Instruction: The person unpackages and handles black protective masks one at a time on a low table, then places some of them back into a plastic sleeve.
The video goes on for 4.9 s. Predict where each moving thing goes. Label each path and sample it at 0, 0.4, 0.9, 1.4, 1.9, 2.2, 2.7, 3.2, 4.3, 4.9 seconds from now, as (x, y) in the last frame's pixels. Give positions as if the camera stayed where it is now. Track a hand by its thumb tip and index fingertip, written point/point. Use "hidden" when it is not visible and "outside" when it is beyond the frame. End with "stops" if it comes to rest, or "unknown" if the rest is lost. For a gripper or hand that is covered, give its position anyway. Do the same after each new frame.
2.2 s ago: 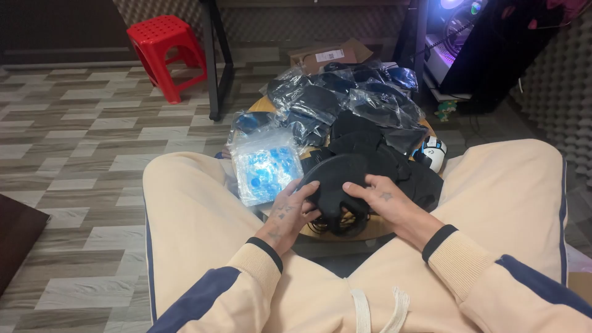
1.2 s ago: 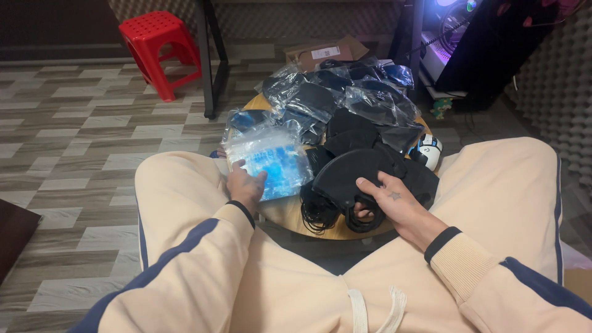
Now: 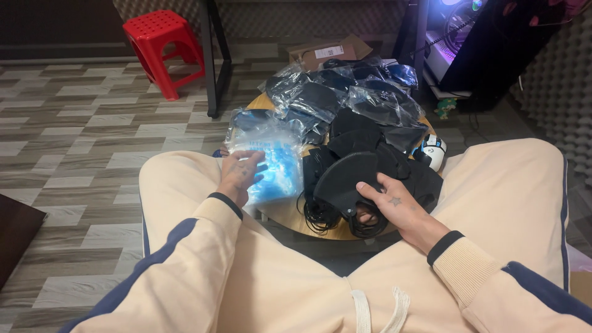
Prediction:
stack of black masks: (352, 182) (367, 150) (381, 123) (380, 129) (377, 136) (372, 145) (353, 161) (336, 176) (341, 139) (346, 123)
clear plastic sleeve: (270, 162) (290, 148) (318, 147) (330, 168) (327, 164) (331, 174) (336, 163) (340, 170) (344, 138) (345, 116)
left hand: (266, 153)/(257, 151) (295, 136)/(288, 140) (320, 149)/(315, 142) (328, 153)/(327, 158) (325, 165)/(324, 152) (331, 170)/(328, 155) (349, 154)/(348, 143) (357, 152)/(358, 140) (315, 138)/(309, 134) (330, 145)/(329, 145)
right hand: (341, 183)/(366, 176) (374, 152)/(377, 147) (389, 123)/(390, 116) (393, 132)/(380, 127) (386, 141)/(380, 127) (378, 151)/(370, 137) (360, 160)/(358, 151) (361, 165)/(357, 169) (400, 125)/(396, 124) (370, 145)/(368, 143)

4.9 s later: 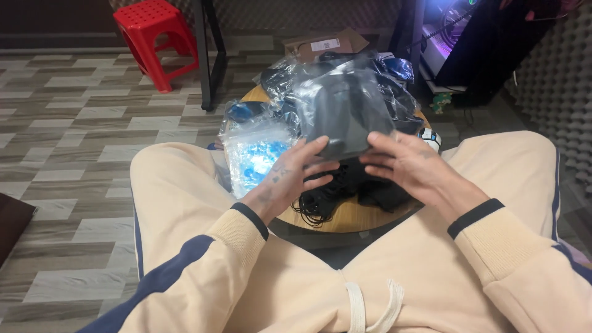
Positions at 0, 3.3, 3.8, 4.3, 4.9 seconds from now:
left hand: (328, 137)/(327, 137) (321, 205)/(316, 203) (320, 209)/(316, 207) (319, 205)/(318, 202) (317, 201)/(318, 198)

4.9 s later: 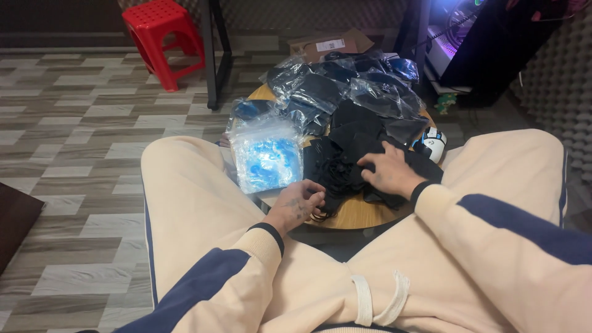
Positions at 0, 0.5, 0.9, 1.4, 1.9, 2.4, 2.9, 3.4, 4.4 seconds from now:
black face mask: (361, 154) (360, 159) (371, 153) (344, 190) (319, 193) (321, 192) (322, 190) (321, 189) hidden
black face mask: hidden hidden hidden hidden (364, 155) (364, 155) (364, 155) (363, 159) (339, 190)
left hand: (323, 193)/(324, 191) (324, 196)/(326, 193) (331, 183)/(327, 179) (340, 175)/(333, 180) (307, 185)/(302, 191) (308, 188)/(304, 191) (313, 184)/(308, 189) (308, 183)/(303, 188) (331, 173)/(328, 182)
right hand: (364, 173)/(361, 164) (378, 157)/(384, 143) (392, 138)/(392, 134) (349, 171)/(343, 165) (359, 180)/(353, 173) (366, 187)/(368, 170) (370, 180)/(367, 171) (378, 168)/(377, 163) (354, 181)/(355, 175)

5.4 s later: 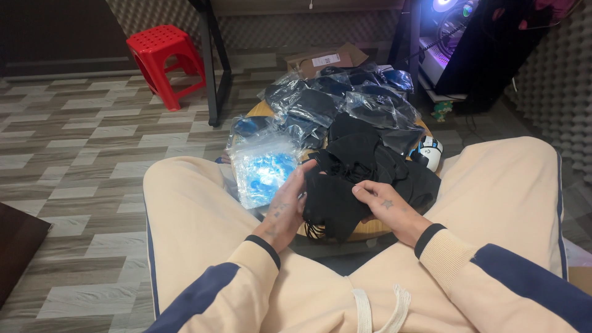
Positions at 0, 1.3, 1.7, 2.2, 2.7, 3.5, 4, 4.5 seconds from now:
black face mask: (334, 202) (319, 203) (319, 203) (319, 203) (318, 202) hidden hidden hidden
black face mask: (357, 153) (357, 153) (357, 153) (352, 160) (361, 164) (328, 201) stops
left hand: (304, 167)/(318, 163) (307, 190)/(300, 196) (306, 192)/(298, 197) (308, 194)/(302, 198) (307, 189)/(299, 191) (316, 181)/(314, 185) (324, 174)/(314, 188) (306, 166)/(319, 162)
right hand: (354, 189)/(347, 193) (357, 176)/(354, 157) (359, 186)/(357, 173) (364, 174)/(363, 174) (383, 157)/(382, 145) (350, 190)/(352, 187) (352, 187)/(353, 181) (354, 185)/(346, 189)

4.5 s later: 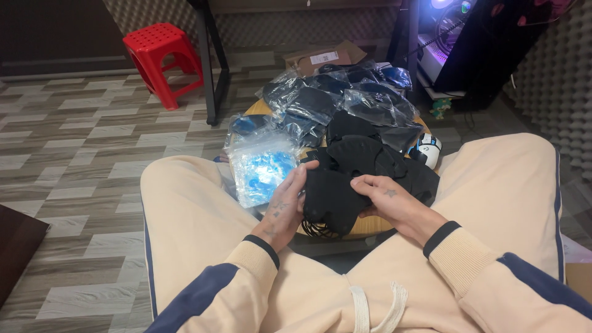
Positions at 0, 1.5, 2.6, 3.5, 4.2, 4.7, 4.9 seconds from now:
black face mask: (331, 199) (318, 197) (319, 196) hidden hidden hidden hidden
black face mask: (357, 154) (357, 154) (360, 165) (318, 194) (331, 199) stops
left hand: (305, 164)/(318, 160) (307, 180)/(299, 183) (309, 181)/(300, 184) (308, 177)/(301, 181) (312, 163)/(319, 181) (299, 159)/(321, 160) (296, 160)/(320, 158)
right hand: (353, 183)/(345, 187) (362, 173)/(360, 158) (384, 165)/(386, 157) (344, 184)/(342, 177) (352, 185)/(354, 178) (347, 183)/(340, 191) (346, 181)/(336, 190)

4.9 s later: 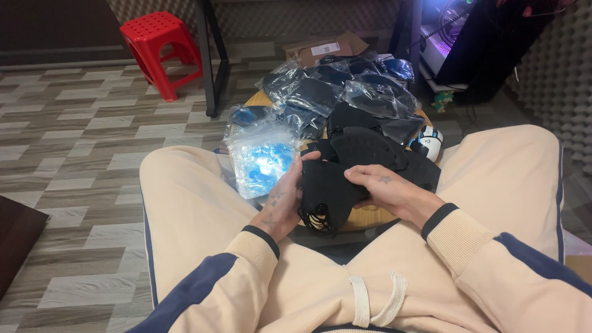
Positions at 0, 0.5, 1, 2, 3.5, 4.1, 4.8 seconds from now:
black face mask: (360, 148) (360, 148) (360, 148) (361, 160) (327, 194) (330, 192) (321, 187)
left hand: (297, 152)/(321, 150) (327, 166)/(327, 172) (306, 174)/(301, 182) (307, 175)/(297, 182) (311, 162)/(312, 181) (299, 155)/(322, 155) (303, 177)/(297, 185)
right hand: (347, 174)/(336, 183) (344, 172)/(337, 178) (359, 177)/(359, 170) (378, 154)/(378, 141) (343, 177)/(344, 172) (345, 172)/(341, 181) (352, 167)/(353, 167)

